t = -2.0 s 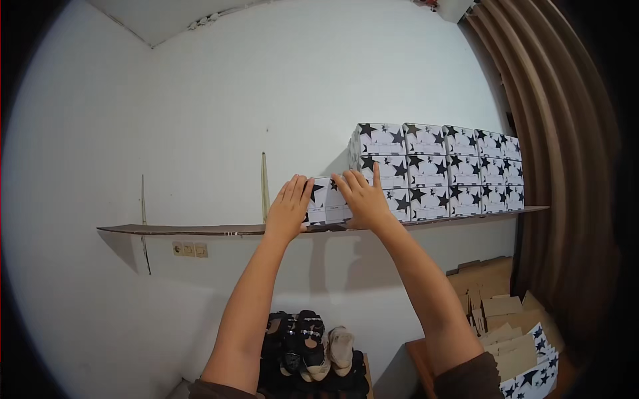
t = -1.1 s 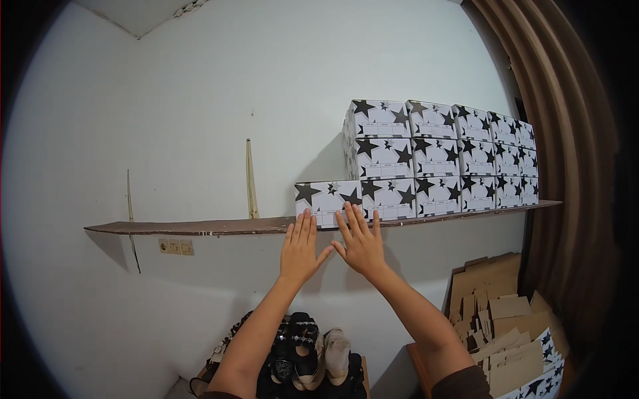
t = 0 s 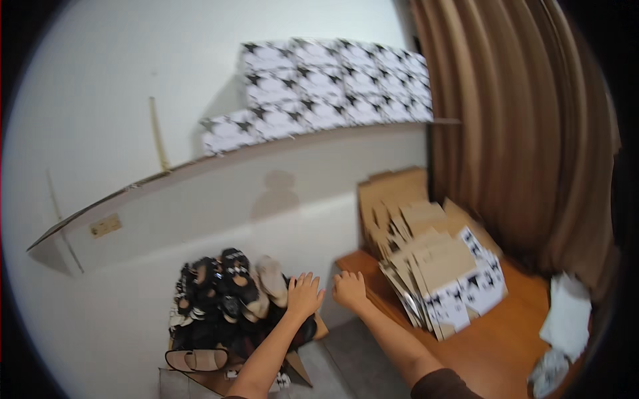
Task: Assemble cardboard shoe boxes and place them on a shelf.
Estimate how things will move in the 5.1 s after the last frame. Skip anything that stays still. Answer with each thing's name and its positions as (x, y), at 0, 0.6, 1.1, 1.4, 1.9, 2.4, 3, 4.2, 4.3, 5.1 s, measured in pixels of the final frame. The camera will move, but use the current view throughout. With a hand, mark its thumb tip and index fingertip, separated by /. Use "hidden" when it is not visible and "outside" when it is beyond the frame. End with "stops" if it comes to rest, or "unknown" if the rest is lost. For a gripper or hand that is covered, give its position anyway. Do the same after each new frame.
foldable star-patterned cardboard shoe box: (457, 282) (457, 282) (464, 281) (466, 283) (472, 285) (506, 301) (539, 332) (543, 339) stops
left hand: (324, 289)/(317, 275) (438, 339)/(443, 329) (459, 324)/(460, 310) (455, 303)/(457, 286) (470, 298)/(465, 291) (500, 304)/(501, 306) (531, 330)/(522, 318) (510, 367)/(510, 345) (512, 363)/(520, 335) (503, 369)/(518, 341)
right hand: (336, 288)/(336, 278) (447, 328)/(449, 326) (467, 327)/(465, 324) (467, 324)/(467, 322) (471, 332)/(471, 328) (512, 340)/(511, 338) (544, 339)/(541, 339) (546, 344)/(552, 337) (544, 346)/(551, 339) (538, 348)/(545, 340)

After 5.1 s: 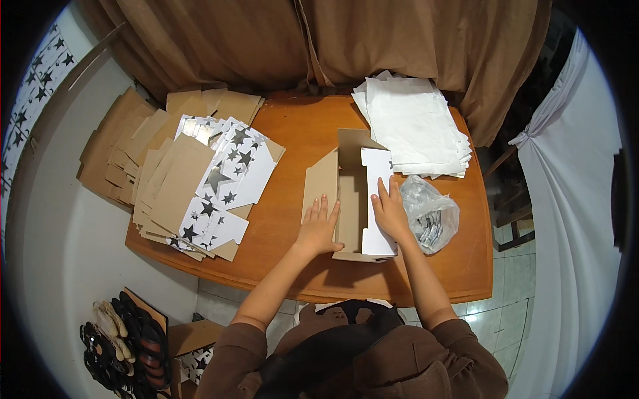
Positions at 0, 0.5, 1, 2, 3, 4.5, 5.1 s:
left hand: (340, 246)/(335, 202) (337, 234)/(341, 202) (337, 208)/(348, 194) (360, 216)/(356, 217) (353, 222)/(351, 218) (351, 175)/(353, 172) (353, 178)/(351, 177)
right hand: (375, 197)/(382, 180) (378, 197)/(383, 182) (375, 200)/(376, 182) (364, 206)/(375, 179) (375, 197)/(372, 181) (362, 191)/(370, 168) (358, 193)/(367, 169)

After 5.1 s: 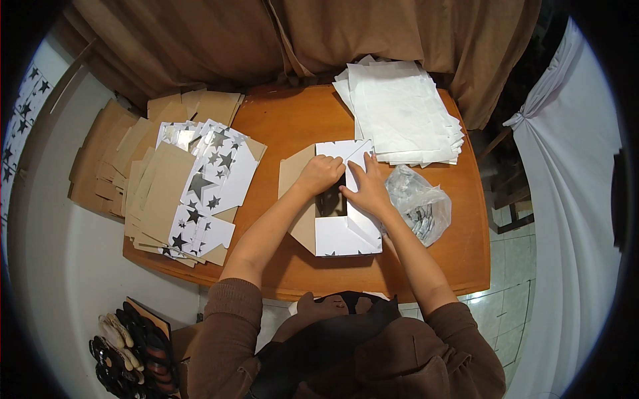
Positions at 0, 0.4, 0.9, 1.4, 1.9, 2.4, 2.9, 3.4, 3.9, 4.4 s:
foldable star-patterned cardboard shoe box: (345, 199) (344, 199) (327, 206) (311, 203) (321, 215) (322, 219) (322, 218) (323, 212) stops
left hand: (337, 173)/(336, 172) (326, 152)/(323, 134) (296, 171)/(295, 158) (272, 187)/(269, 171) (271, 241)/(273, 232) (274, 253)/(274, 243) (284, 231)/(275, 211) (317, 243)/(308, 217) (319, 244)/(309, 219) (285, 209)/(271, 193)
right hand: (344, 189)/(352, 162) (353, 188)/(364, 163) (337, 219)/(350, 190) (348, 223)/(342, 205) (366, 209)/(366, 193) (375, 253)/(366, 239) (362, 233)/(354, 219) (337, 238)/(338, 213) (336, 239)/(338, 217) (374, 200)/(385, 177)

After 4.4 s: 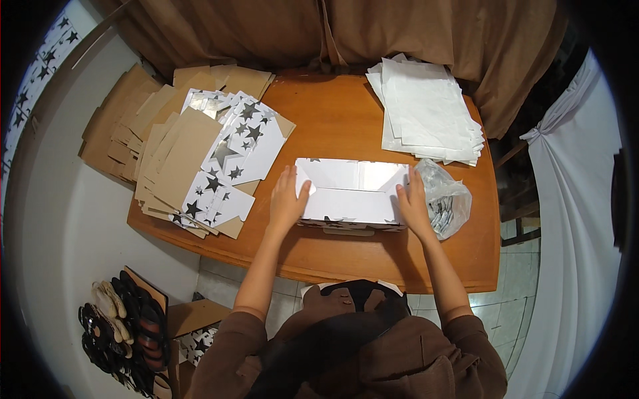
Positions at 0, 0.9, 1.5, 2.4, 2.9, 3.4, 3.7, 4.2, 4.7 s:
foldable star-patterned cardboard shoe box: (351, 194) (347, 143) (345, 164) (333, 153) (349, 176) (341, 195) (336, 185) (341, 181) (348, 181)
left hand: (311, 185)/(297, 169) (294, 159)/(285, 146) (301, 183)/(280, 169) (373, 195)/(346, 152) (331, 216)/(339, 183) (293, 181)/(288, 168) (290, 154)/(280, 149) (296, 165)/(294, 157) (298, 165)/(295, 159)
right hand: (400, 186)/(411, 166) (399, 169)/(410, 146) (406, 165)/(415, 151) (373, 158)/(374, 151) (385, 158)/(388, 126) (375, 154)/(373, 146) (364, 139)/(373, 135) (368, 138)/(370, 117) (315, 209)/(305, 205)

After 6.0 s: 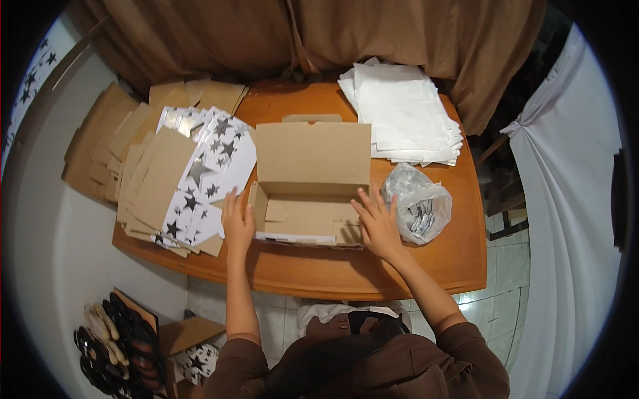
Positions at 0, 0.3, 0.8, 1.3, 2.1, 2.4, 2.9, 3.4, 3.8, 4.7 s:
left hand: (246, 206)/(243, 192) (271, 251)/(276, 236) (268, 247)/(272, 239) (237, 231)/(239, 220) (266, 224)/(267, 234) (269, 229)/(263, 240) (264, 229)/(261, 236) (363, 252)/(357, 227) (376, 248)/(367, 231) (356, 238)/(352, 242)
right hand: (363, 222)/(357, 198) (343, 268)/(335, 249) (366, 249)/(361, 240) (327, 221)/(327, 213) (274, 197)/(271, 195) (273, 193)/(276, 190) (275, 190)/(267, 189) (394, 187)/(384, 181) (382, 203)/(367, 196) (362, 200)/(353, 198)

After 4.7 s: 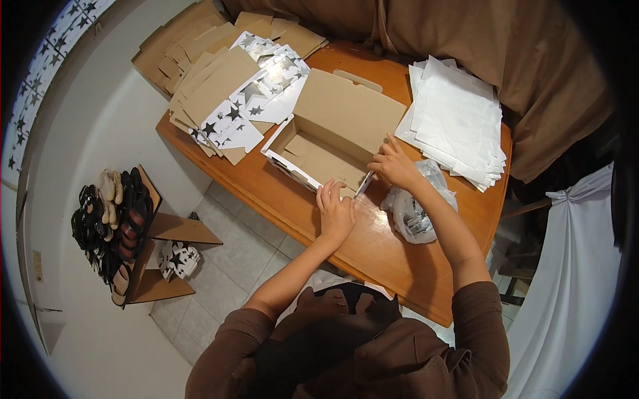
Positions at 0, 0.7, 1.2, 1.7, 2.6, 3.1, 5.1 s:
foldable star-patterned cardboard shoe box: (329, 140) (345, 138) stops
white glossy lining paper sheet: (454, 118) (454, 118) (453, 122) (461, 125) (351, 137) (334, 150) (352, 174)
left hand: (354, 202)/(348, 204) (422, 170)/(425, 148) (432, 159)/(441, 148) (457, 111)/(457, 110) (291, 121)/(294, 126) (300, 126)/(291, 101) (307, 161)/(325, 146)
right hand: (378, 174)/(371, 168) (431, 162)/(428, 151) (444, 162)/(446, 153) (484, 155)/(494, 148) (409, 163)/(410, 170) (388, 160)/(408, 145) (370, 186)/(388, 177)

